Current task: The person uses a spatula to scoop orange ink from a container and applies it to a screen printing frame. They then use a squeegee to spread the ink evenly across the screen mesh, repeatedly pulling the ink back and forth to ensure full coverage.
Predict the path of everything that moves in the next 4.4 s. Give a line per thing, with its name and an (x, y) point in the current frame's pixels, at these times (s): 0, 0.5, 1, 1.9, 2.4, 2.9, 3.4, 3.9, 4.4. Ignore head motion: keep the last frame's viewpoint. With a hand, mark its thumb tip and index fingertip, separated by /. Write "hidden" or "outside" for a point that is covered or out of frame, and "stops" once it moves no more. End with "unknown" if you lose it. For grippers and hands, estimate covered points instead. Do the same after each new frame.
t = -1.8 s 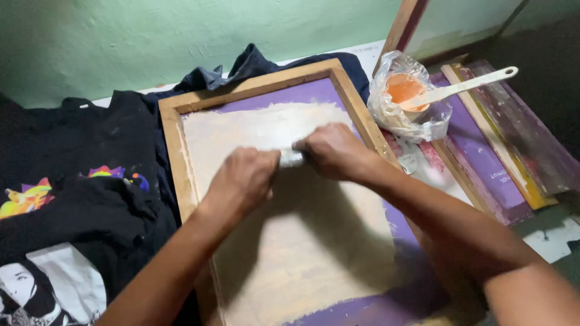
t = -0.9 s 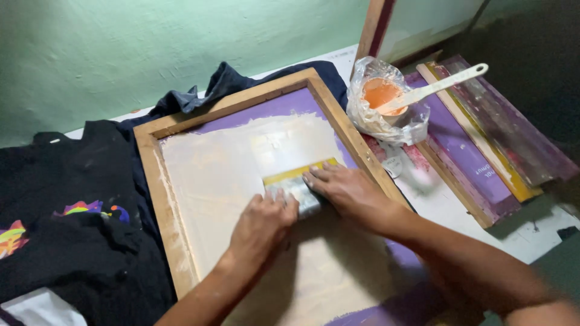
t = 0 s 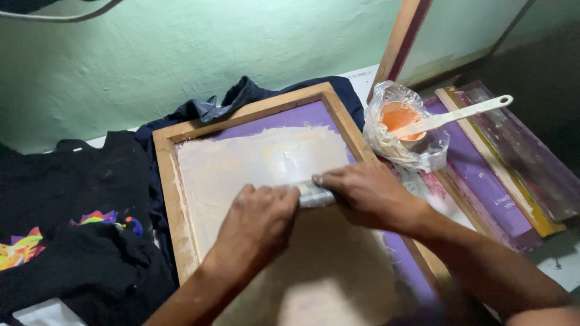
small metal squeegee with yellow blade: (313, 194) (328, 232) (291, 147) (269, 172) (287, 268) (212, 168) (269, 324) (306, 195) (311, 198)
left hand: (284, 206)/(288, 212) (311, 254)/(317, 243) (270, 160)/(271, 156) (241, 187)/(247, 182) (259, 294)/(267, 285) (194, 188)/(194, 170) outside (247, 280)/(235, 246) (282, 295)/(296, 261)
right hand: (334, 191)/(313, 184) (354, 228)/(337, 224) (307, 152)/(307, 144) (296, 169)/(290, 170) (322, 270)/(309, 262) (242, 165)/(246, 162) outside/(287, 298) (320, 174)/(325, 192) (324, 179)/(323, 195)

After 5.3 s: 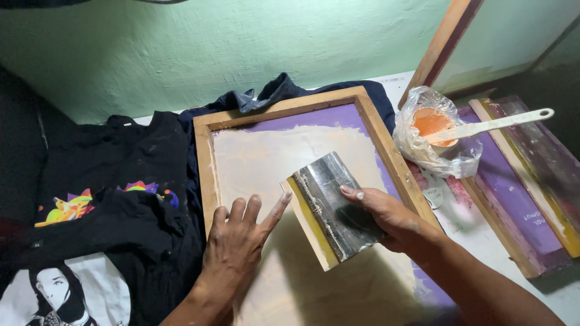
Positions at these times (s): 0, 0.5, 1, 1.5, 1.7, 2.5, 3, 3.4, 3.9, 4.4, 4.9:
small metal squeegee with yellow blade: (333, 210) (351, 179) (360, 171) (356, 240) (368, 293) (399, 287) stops
white plastic spatula: (488, 126) (488, 126) (488, 126) (488, 126) (488, 126) (488, 126) (479, 126) (569, 251) (568, 255) outside outside
cup of orange ink in clear plastic bag: (435, 129) (435, 129) (435, 129) (435, 129) (435, 129) (435, 129) (424, 132) (475, 230) (496, 233) (486, 236) (483, 235)
left hand: (247, 228)/(288, 195) (282, 210)/(276, 179) (296, 243)/(277, 201) (270, 244)/(265, 222) (281, 256)/(278, 235) (378, 202)/(385, 152) (401, 160)/(415, 96) (440, 234)/(465, 193) (460, 278)/(468, 194) (429, 239)/(463, 199) (431, 242)/(460, 200)
right hand: (342, 189)/(348, 200) (358, 169)/(354, 185) (371, 168)/(359, 160) (383, 244)/(361, 227) (393, 319)/(372, 280) (471, 195)/(490, 157) (425, 167)/(444, 156) (467, 278)/(508, 237) (550, 257)/(529, 248) outside/(575, 256) (567, 234)/(547, 244)

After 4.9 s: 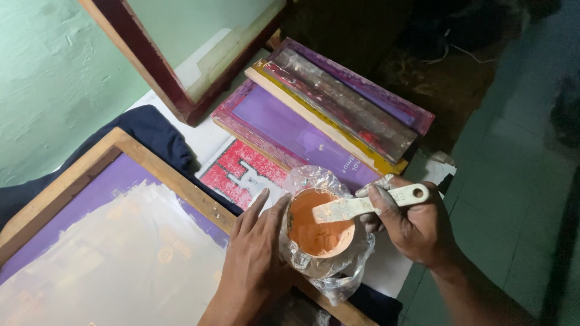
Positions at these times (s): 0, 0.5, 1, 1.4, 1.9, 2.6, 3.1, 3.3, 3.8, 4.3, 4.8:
white plastic spatula: (371, 204) (373, 197) (375, 201) (370, 205) (375, 204) (373, 209) (378, 211) (394, 215) (413, 213) outside outside
left hand: (288, 255)/(288, 196) (287, 249)/(288, 199) (294, 254)/(288, 199) (295, 257)/(285, 200) (295, 255)/(286, 202) (296, 259)/(285, 202) (295, 263)/(284, 204) (294, 284)/(279, 201) (254, 280)/(229, 207) outside outside
right hand: (368, 198)/(363, 211) (376, 184)/(367, 199) (380, 196)/(372, 205) (375, 197)/(370, 211) (387, 191)/(378, 205) (375, 203)/(366, 213) (396, 203)/(381, 204) (429, 203)/(410, 208) (489, 205)/(462, 206) outside/(192, 312) outside

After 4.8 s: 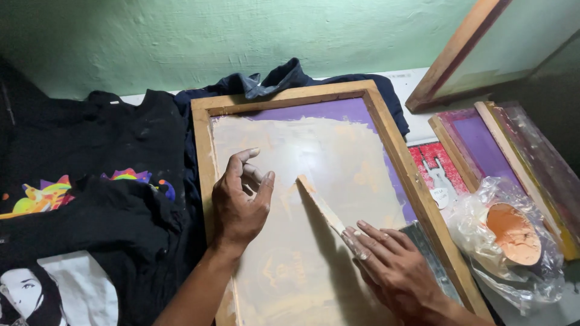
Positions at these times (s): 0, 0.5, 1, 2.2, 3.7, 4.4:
white plastic spatula: (337, 225) (329, 252) (334, 245) (416, 208) stops
left hand: (270, 174)/(259, 155) (276, 178)/(268, 159) (284, 183)/(280, 166) (300, 196)/(300, 172) (323, 217)/(304, 172) (322, 231)/(305, 197)
right hand: (359, 264)/(347, 235) (357, 298)/(336, 275) (354, 285)/(343, 260) (442, 227)/(427, 205) (441, 224)/(428, 208) (442, 222)/(430, 205)

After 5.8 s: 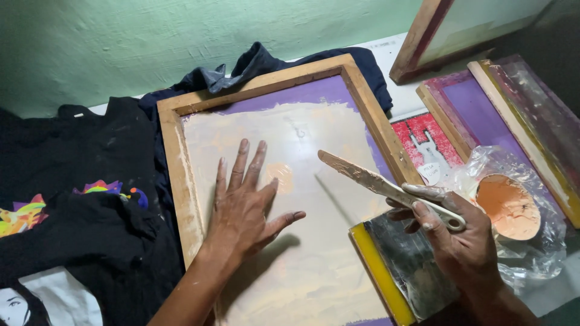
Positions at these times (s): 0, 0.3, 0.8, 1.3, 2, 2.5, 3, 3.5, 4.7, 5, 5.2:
left hand: (302, 215)/(274, 199) (304, 199)/(276, 183) (303, 206)/(286, 171) (296, 214)/(282, 183) (299, 226)/(277, 203) (306, 224)/(284, 203) (305, 215)/(287, 186) (304, 208)/(286, 179) (300, 216)/(275, 203) (300, 216)/(276, 202) (298, 208)/(265, 203)
right hand: (416, 208)/(406, 188) (417, 208)/(405, 189) (418, 207)/(405, 188) (420, 206)/(408, 188) (421, 208)/(410, 191) (422, 206)/(411, 189) (428, 205)/(416, 186) (430, 203)/(417, 190) (430, 204)/(418, 189) (429, 206)/(416, 191) (428, 207)/(414, 192)

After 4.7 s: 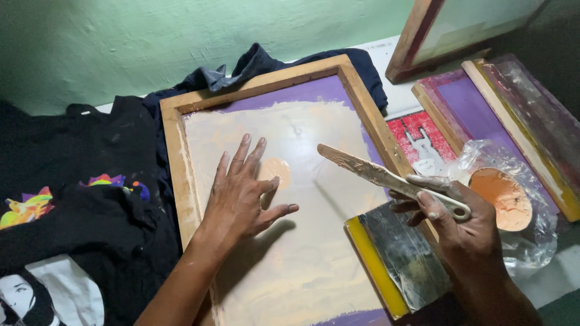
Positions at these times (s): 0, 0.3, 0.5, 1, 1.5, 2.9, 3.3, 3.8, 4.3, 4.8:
white plastic spatula: (393, 182) (392, 184) (391, 185) (391, 185) (393, 184) (392, 184) (392, 183) (392, 184) (395, 181) (335, 156)
left hand: (296, 211)/(273, 199) (297, 211)/(274, 198) (295, 204)/(263, 199) (299, 198)/(273, 170) (291, 198)/(278, 168) (282, 199)/(260, 202) (282, 191)/(269, 165) (289, 196)/(276, 163) (265, 183)/(275, 147) (200, 179)/(281, 154)
right hand: (421, 196)/(409, 182) (419, 198)/(408, 184) (419, 198)/(406, 185) (418, 198)/(405, 184) (419, 198)/(407, 183) (418, 197)/(407, 185) (420, 196)/(407, 183) (418, 198)/(405, 185) (424, 192)/(412, 181) (360, 198)/(354, 188)

